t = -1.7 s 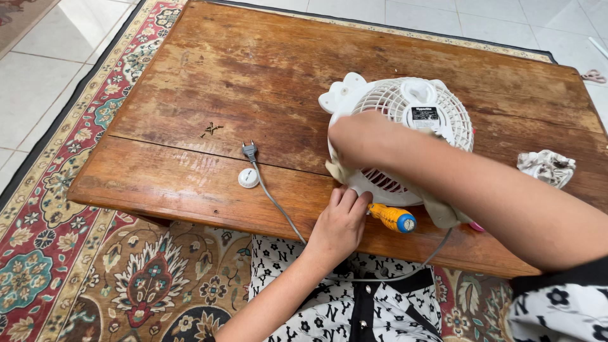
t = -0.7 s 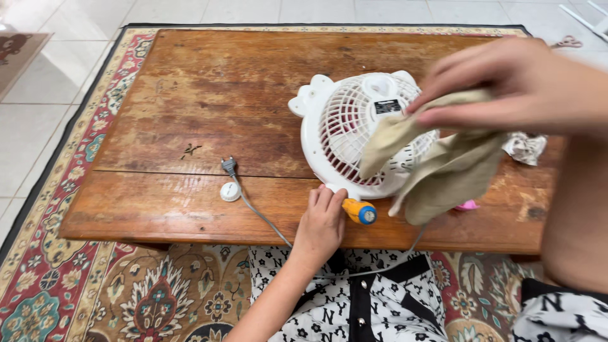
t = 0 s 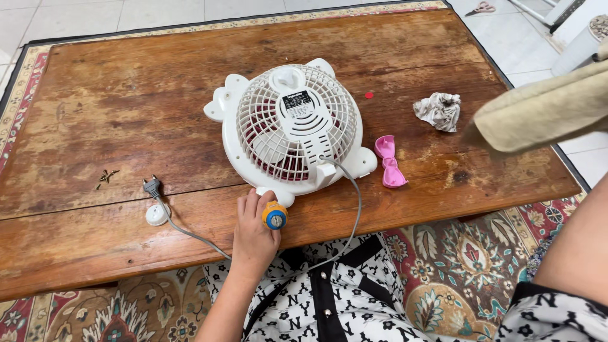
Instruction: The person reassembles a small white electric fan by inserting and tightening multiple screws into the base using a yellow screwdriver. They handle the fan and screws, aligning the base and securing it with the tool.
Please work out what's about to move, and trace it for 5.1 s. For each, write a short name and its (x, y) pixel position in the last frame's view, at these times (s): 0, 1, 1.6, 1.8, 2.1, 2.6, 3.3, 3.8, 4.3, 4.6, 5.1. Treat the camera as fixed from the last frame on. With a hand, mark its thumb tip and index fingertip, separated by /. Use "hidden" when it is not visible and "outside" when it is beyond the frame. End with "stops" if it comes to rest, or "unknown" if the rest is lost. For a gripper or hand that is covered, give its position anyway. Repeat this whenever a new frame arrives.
yellow screwdriver: (274, 215) (283, 196) (279, 166) (299, 154) (337, 152) (318, 187) (318, 187) (288, 165) (242, 143) (234, 143) (224, 126)
beige cloth: (541, 112) (429, 160) stops
small dark screw: hidden hidden hidden hidden hidden (246, 180) (243, 177) (247, 165) (242, 152) (246, 156) (245, 149)
left hand: (272, 219)/(272, 193) (275, 209)/(275, 192) (138, 188)/(137, 181) (96, 181)/(86, 176) (96, 181)/(92, 181) (223, 174)/(232, 170) (232, 176)/(242, 172) (238, 165)/(241, 160) (234, 156)/(239, 147) (230, 161)/(243, 153) (220, 153)/(241, 149)
right hand: (545, 99)/(560, 92) (299, 209)/(268, 172) (277, 178)/(280, 144) (298, 162)/(309, 128) (335, 159)/(358, 133) (325, 195)/(352, 172) (323, 199)/(351, 177) (298, 179)/(316, 151) (251, 159)/(241, 127) (246, 158)/(228, 126) (232, 143)/(208, 109)

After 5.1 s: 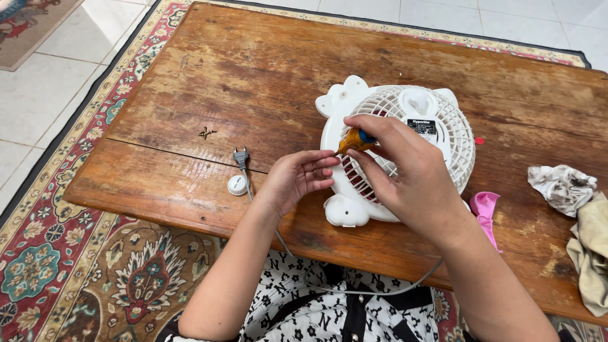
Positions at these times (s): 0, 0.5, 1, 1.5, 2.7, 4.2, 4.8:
yellow screwdriver: (354, 141) (353, 139) (347, 138) (338, 137) (313, 119) (315, 121) (318, 119)
left hand: (311, 152)/(331, 154) (308, 149)/(330, 152) (308, 148)/(330, 154) (313, 156)/(318, 146) (325, 142)/(322, 120) (329, 147)/(329, 133) (328, 145)/(329, 132)
right hand: (353, 158)/(349, 120) (353, 156)/(346, 118) (348, 158)/(338, 121) (342, 156)/(324, 114) (309, 123)/(320, 104) (303, 127)/(347, 118) (303, 127)/(330, 105)

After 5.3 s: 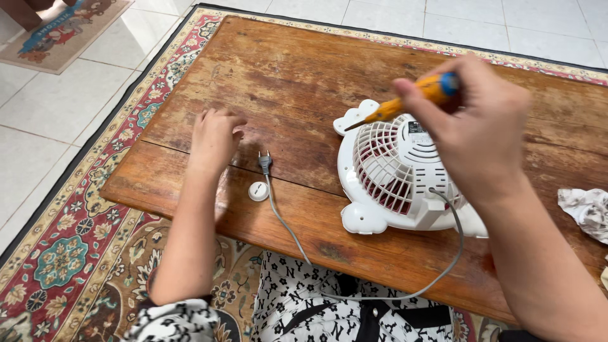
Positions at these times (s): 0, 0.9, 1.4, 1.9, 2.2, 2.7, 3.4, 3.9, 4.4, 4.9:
small white electric fan: (413, 169) (413, 169) (413, 169) (413, 169) (413, 169) (413, 169) (413, 169) (413, 169) (419, 167) (438, 162)
yellow screwdriver: (407, 102) (565, 227) (532, 262) (542, 267) (574, 293) outside (588, 173) (563, 153) (543, 153) (513, 205)
small dark screw: hidden hidden (421, 192) (434, 193) (453, 196) (521, 161) (494, 156) (484, 155) hidden hidden
left hand: (243, 134)/(246, 124) (346, 157)/(354, 154) (408, 186)/(418, 185) (426, 189)/(435, 191) (444, 194)/(455, 193) (515, 161)/(523, 164) (508, 168)/(501, 156) (501, 169)/(494, 155) (491, 204)/(487, 191) (438, 241)/(435, 225)
right hand: (402, 90)/(426, 97) outside (587, 300)/(585, 280) (593, 306)/(599, 288) (598, 340)/outside outside (606, 180)/outside (576, 154)/(598, 136) (533, 156)/(546, 133) (501, 207)/(519, 178)

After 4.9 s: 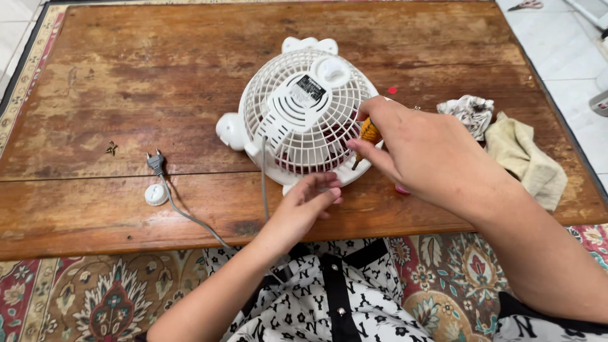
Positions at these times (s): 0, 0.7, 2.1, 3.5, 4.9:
small white electric fan: (309, 116) (319, 118) (314, 121) (319, 121) (325, 125)
yellow screwdriver: (367, 138) (359, 166) (363, 170) (281, 162) (393, 159)
left hand: (335, 191)/(335, 176) (312, 205)/(319, 188) (310, 204)/(310, 186) (258, 176)/(255, 150) (117, 144)/(108, 146)
right hand: (356, 143)/(367, 110) (361, 180)/(376, 159) (358, 182)/(370, 137) (270, 187)/(293, 139) (413, 145)/(426, 151)

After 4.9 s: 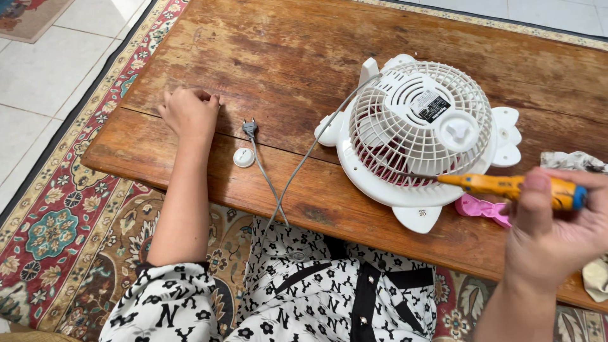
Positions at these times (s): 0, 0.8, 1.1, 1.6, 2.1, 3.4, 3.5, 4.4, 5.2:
yellow screwdriver: (499, 186) (550, 249) (547, 264) (530, 264) (529, 265) (534, 268) (534, 268) (557, 274) (548, 269)
small dark screw: hidden hidden (427, 222) (422, 226) (417, 229) (418, 229) (417, 228) (437, 205) (426, 214)
left hand: (214, 100)/(207, 99) (353, 154)/(358, 149) (418, 223)/(424, 218) (414, 227)/(420, 221) (408, 231)/(413, 224) (409, 232)/(414, 225) (409, 231)/(414, 224) (424, 217)/(432, 205) (417, 217)/(425, 208)
right hand: (532, 179)/(542, 188) outside/(601, 262) outside/(598, 275) (595, 276)/(574, 275) (593, 282)/(578, 273) outside/(583, 274) outside/(582, 275) outside (597, 306)/outside

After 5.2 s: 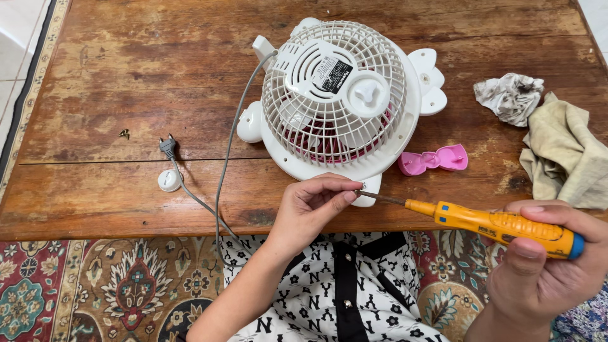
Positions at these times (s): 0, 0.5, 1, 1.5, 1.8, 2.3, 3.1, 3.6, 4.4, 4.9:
yellow screwdriver: (477, 221) (488, 215) (467, 210) (434, 206) (409, 188) (399, 181) (388, 166) (392, 171) (377, 185) (382, 185)
small dark screw: (359, 192) (367, 183) (376, 183) (371, 182) (367, 182) (363, 183) hidden hidden hidden hidden
left hand: (351, 198)/(358, 186) (359, 187)/(364, 175) (364, 188)/(368, 177) (362, 190)/(365, 177) (360, 190)/(363, 177) (359, 191)/(361, 180) (374, 196)/(375, 164) (373, 199)/(374, 179) (365, 193)/(367, 169) (371, 202)/(364, 171)
right hand: (520, 254)/(538, 224) (514, 240)/(536, 220) (479, 220)/(504, 197) (432, 235)/(439, 193) (404, 215)/(421, 170) (398, 213)/(403, 166) (391, 189)/(418, 162) (381, 183)/(440, 169) (363, 205)/(379, 162) (394, 198)/(397, 155)

